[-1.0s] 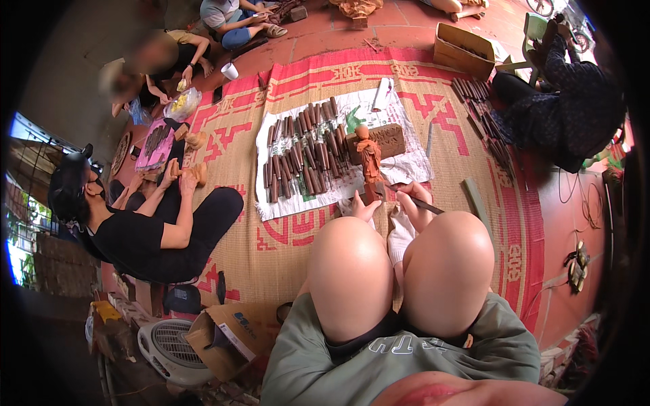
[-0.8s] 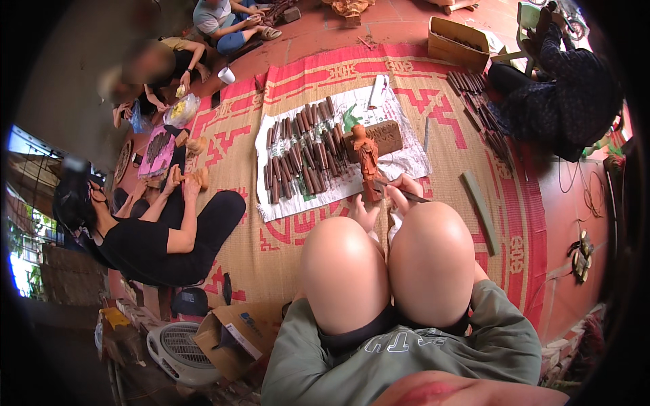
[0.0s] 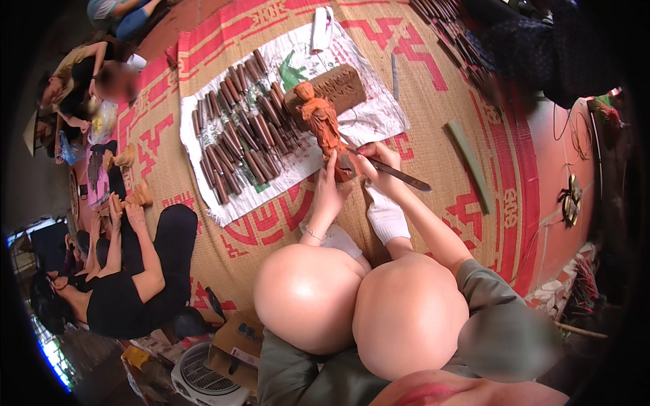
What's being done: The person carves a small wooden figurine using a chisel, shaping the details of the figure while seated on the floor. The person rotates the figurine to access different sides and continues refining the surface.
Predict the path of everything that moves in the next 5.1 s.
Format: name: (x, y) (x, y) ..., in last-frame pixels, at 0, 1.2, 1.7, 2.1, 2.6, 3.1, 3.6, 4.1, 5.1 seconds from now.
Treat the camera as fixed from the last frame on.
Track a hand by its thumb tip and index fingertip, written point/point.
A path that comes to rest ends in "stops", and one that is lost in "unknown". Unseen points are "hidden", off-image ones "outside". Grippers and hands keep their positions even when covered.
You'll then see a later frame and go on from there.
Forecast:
dark flat carving chisel: (384, 167) (370, 153) (365, 165) (369, 158) (372, 158) (373, 155) (372, 157) (368, 155) (376, 149)
right hand: (359, 157)/(365, 158) (343, 138)/(350, 141) (344, 148)/(353, 151) (344, 144)/(354, 148) (344, 142)/(355, 146) (344, 140)/(354, 145) (346, 144)/(356, 147) (344, 145)/(353, 146) (333, 144)/(349, 149)

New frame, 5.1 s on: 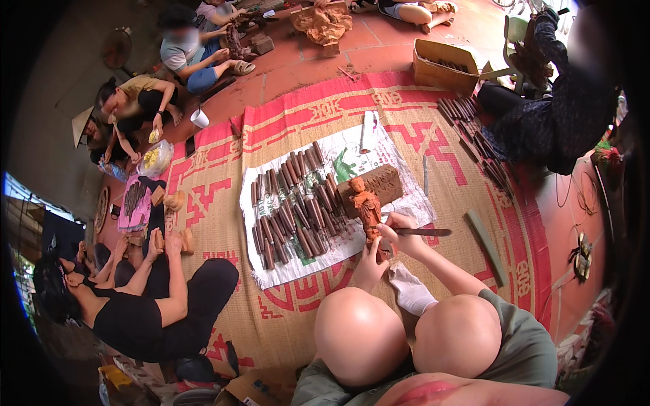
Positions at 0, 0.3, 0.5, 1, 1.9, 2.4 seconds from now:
dark flat carving chisel: (411, 231) (411, 248) (430, 260) (413, 273) (417, 225) (401, 237)
left hand: (388, 263)/(376, 237) (389, 255)/(377, 229) (384, 258)/(373, 234) (384, 262)/(375, 236) (374, 267)/(368, 239) (380, 261)/(370, 239)
right hand: (379, 227)/(391, 232) (375, 241)/(384, 241) (376, 263)/(387, 260) (373, 267)/(381, 263) (391, 221)/(395, 222) (380, 229)/(384, 228)

